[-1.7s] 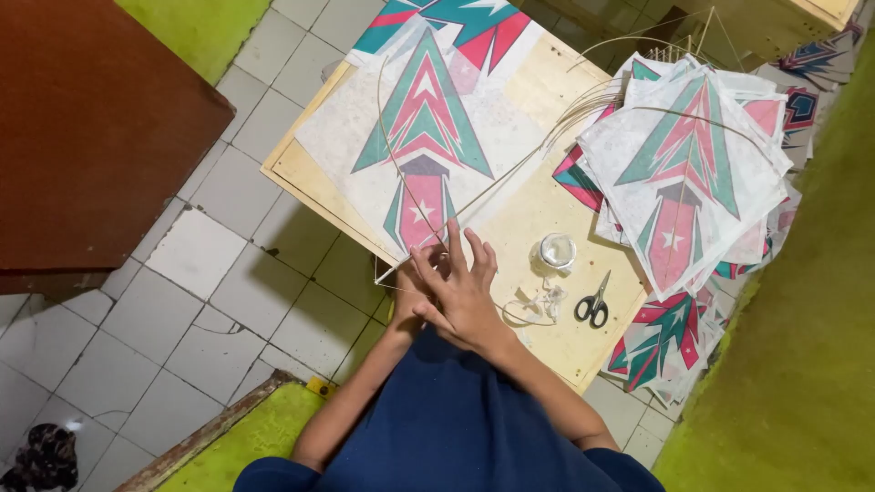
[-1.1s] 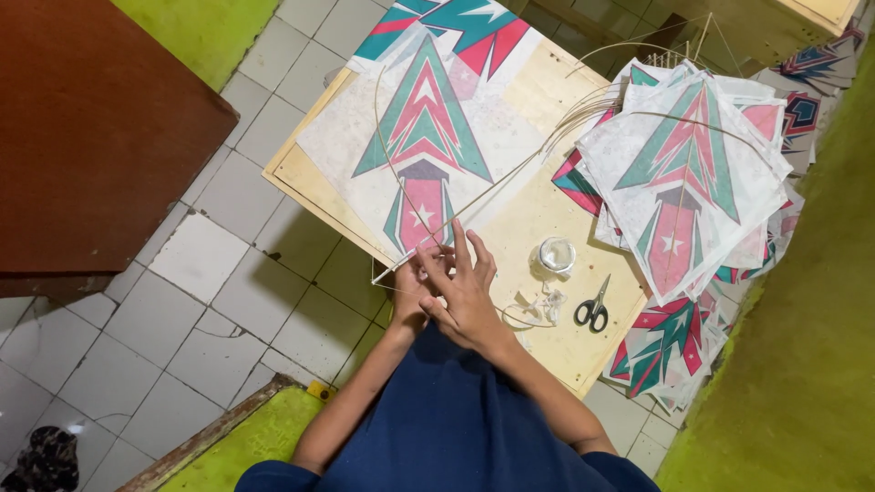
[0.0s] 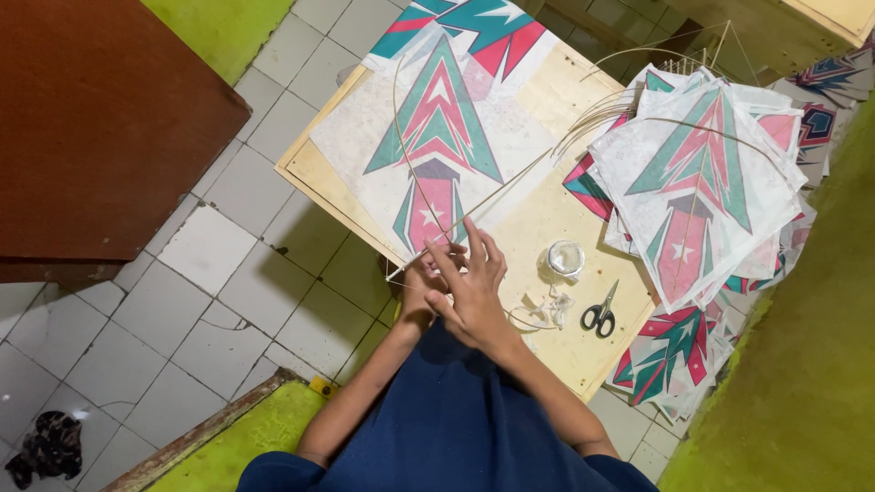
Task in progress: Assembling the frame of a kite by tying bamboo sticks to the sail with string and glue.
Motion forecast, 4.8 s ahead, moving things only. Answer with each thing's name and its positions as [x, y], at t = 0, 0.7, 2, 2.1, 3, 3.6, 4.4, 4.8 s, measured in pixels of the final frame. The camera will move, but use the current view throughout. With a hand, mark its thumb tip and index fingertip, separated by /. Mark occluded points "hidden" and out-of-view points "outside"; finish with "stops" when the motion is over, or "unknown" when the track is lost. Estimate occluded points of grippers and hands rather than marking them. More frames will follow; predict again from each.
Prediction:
bamboo kite frame with string: [447, 236] [444, 237] [441, 232] [439, 232] [437, 231] [432, 232] [429, 227] [426, 227]
left hand: [461, 264]/[462, 242] [460, 261]/[459, 248] [459, 284]/[460, 249] [434, 261]/[443, 267] [455, 261]/[457, 240] [455, 255]/[455, 241] [412, 254]/[432, 253] [390, 296]/[408, 289]
right hand: [423, 293]/[424, 243] [412, 302]/[417, 261] [398, 313]/[403, 256] [397, 315]/[402, 259] [402, 301]/[406, 254] [422, 268]/[430, 230] [399, 282]/[402, 242] [391, 290]/[393, 248]

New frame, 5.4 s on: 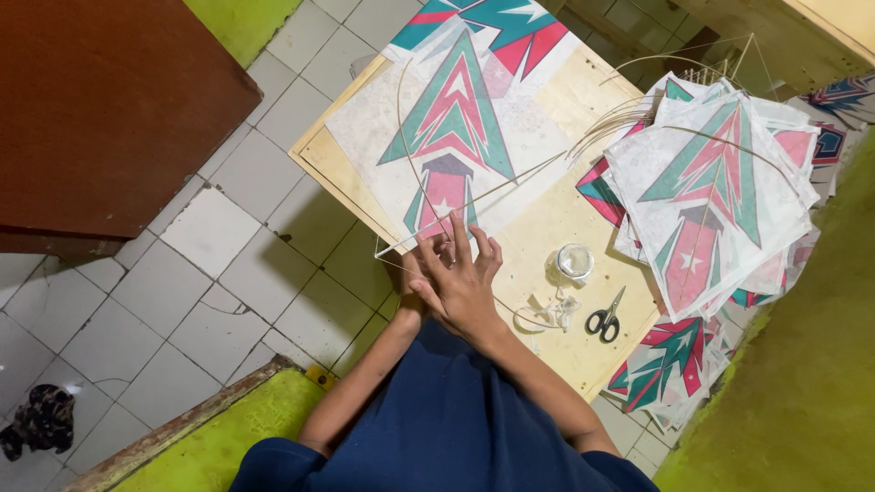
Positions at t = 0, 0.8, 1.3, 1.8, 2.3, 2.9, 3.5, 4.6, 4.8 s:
left hand: [455, 241]/[449, 225] [372, 308]/[369, 257] [444, 242]/[450, 234] [446, 244]/[442, 236] [438, 242]/[442, 233] [412, 242]/[422, 247] [448, 249]/[451, 238] [417, 262]/[425, 232] [408, 251]/[431, 241]
right hand: [409, 283]/[417, 238] [391, 274]/[397, 235] [403, 266]/[411, 230] [405, 255]/[416, 220] [406, 254]/[410, 220] [403, 274]/[404, 233] [400, 273]/[406, 230] [393, 275]/[398, 235] [396, 276]/[398, 236]

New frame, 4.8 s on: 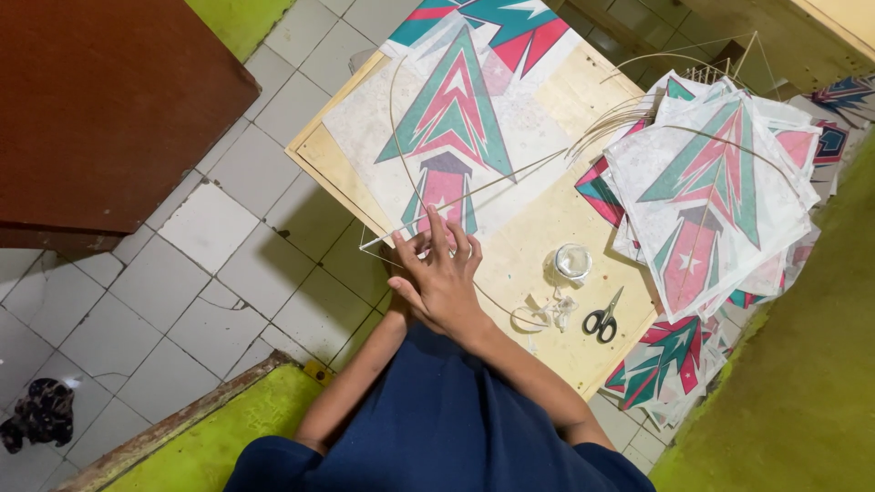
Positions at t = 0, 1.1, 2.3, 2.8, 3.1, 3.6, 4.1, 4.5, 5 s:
bamboo kite frame with string: [425, 216] [431, 218] [419, 141] [413, 123] [408, 123] [397, 129] [407, 103] [404, 97] [402, 114]
small clear glue jar: [570, 265] [570, 265] [574, 258] [558, 251] [553, 249] [554, 240] [552, 211] [539, 207] [542, 219]
left hand: [405, 253]/[428, 243] [440, 244]/[449, 232] [425, 171]/[417, 144] [412, 159]/[418, 127] [409, 161]/[419, 126] [394, 160]/[406, 124] [405, 139]/[416, 106] [406, 133]/[411, 122] [411, 151]/[424, 111]
right hand: [391, 279]/[395, 239] [402, 270]/[396, 234] [562, 258]/[593, 259] [541, 250]/[571, 249] [538, 247]/[580, 251] [534, 231]/[589, 253] [520, 209]/[545, 229] [514, 202]/[529, 220] [521, 215]/[541, 236]

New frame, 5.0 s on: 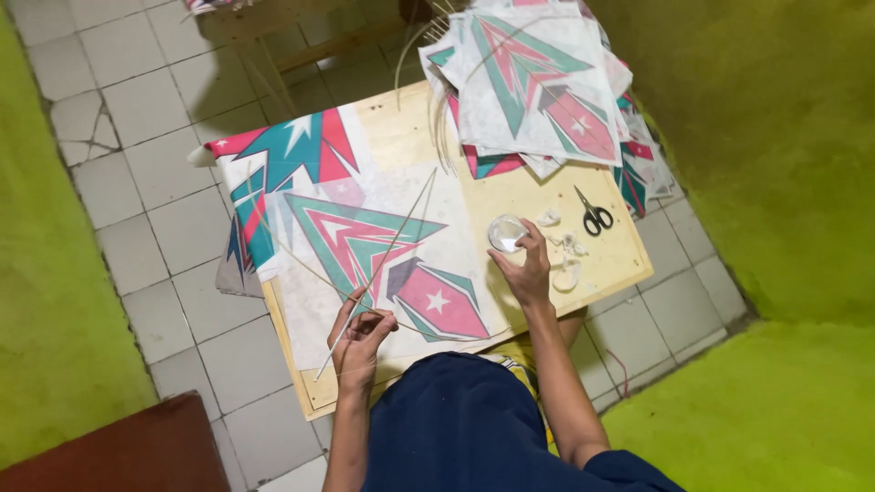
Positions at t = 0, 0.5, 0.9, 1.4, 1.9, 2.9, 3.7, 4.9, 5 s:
left hand: [394, 316]/[361, 284] [384, 313]/[367, 297] stops
right hand: [490, 247]/[520, 243] [491, 266]/[524, 230] [439, 297]/[447, 258] [374, 336]/[358, 309] [365, 332]/[356, 300] [362, 338]/[355, 303] [360, 341]/[348, 311] [362, 356]/[344, 321] [362, 345]/[347, 311]

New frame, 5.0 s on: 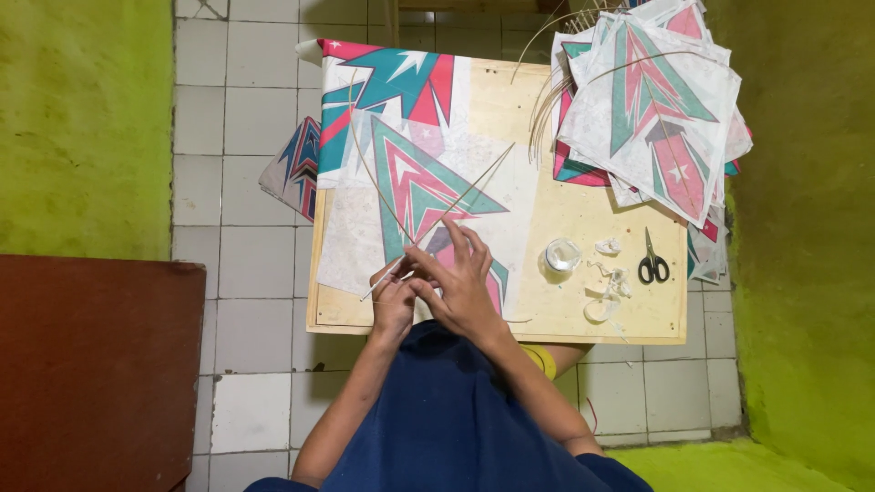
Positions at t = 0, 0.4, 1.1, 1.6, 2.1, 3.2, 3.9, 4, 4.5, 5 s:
left hand: [432, 268]/[424, 251] [432, 272]/[424, 256] [429, 258]/[422, 254] [421, 253]/[419, 249] [419, 252]/[418, 247] [418, 253]/[417, 248] [418, 254]/[415, 247] [420, 253]/[414, 246] [432, 262]/[419, 252] [431, 259]/[419, 248]
right hand: [408, 284]/[405, 247] [392, 313]/[385, 274] [523, 248]/[529, 225] [568, 270]/[580, 266] [552, 260]/[560, 259] [547, 259]/[560, 260] [568, 259]/[588, 246] [562, 253]/[581, 234] [440, 260]/[435, 220] [432, 259]/[421, 223]

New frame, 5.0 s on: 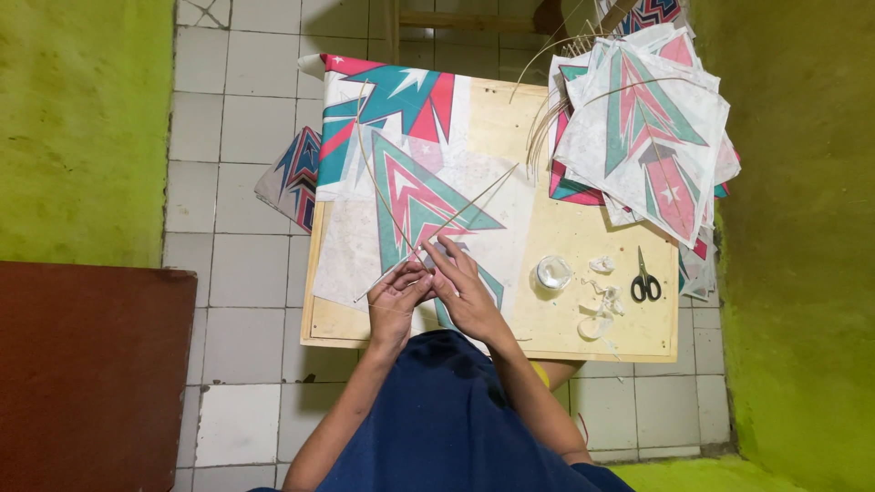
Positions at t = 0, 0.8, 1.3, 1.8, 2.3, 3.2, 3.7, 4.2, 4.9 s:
right hand: [432, 278]/[422, 242] [552, 289]/[568, 275] [544, 285]/[556, 272] [544, 285]/[557, 275] [545, 285]/[555, 280] [450, 295]/[456, 256] [422, 289]/[426, 256] [419, 290]/[421, 254] [419, 289]/[427, 249]

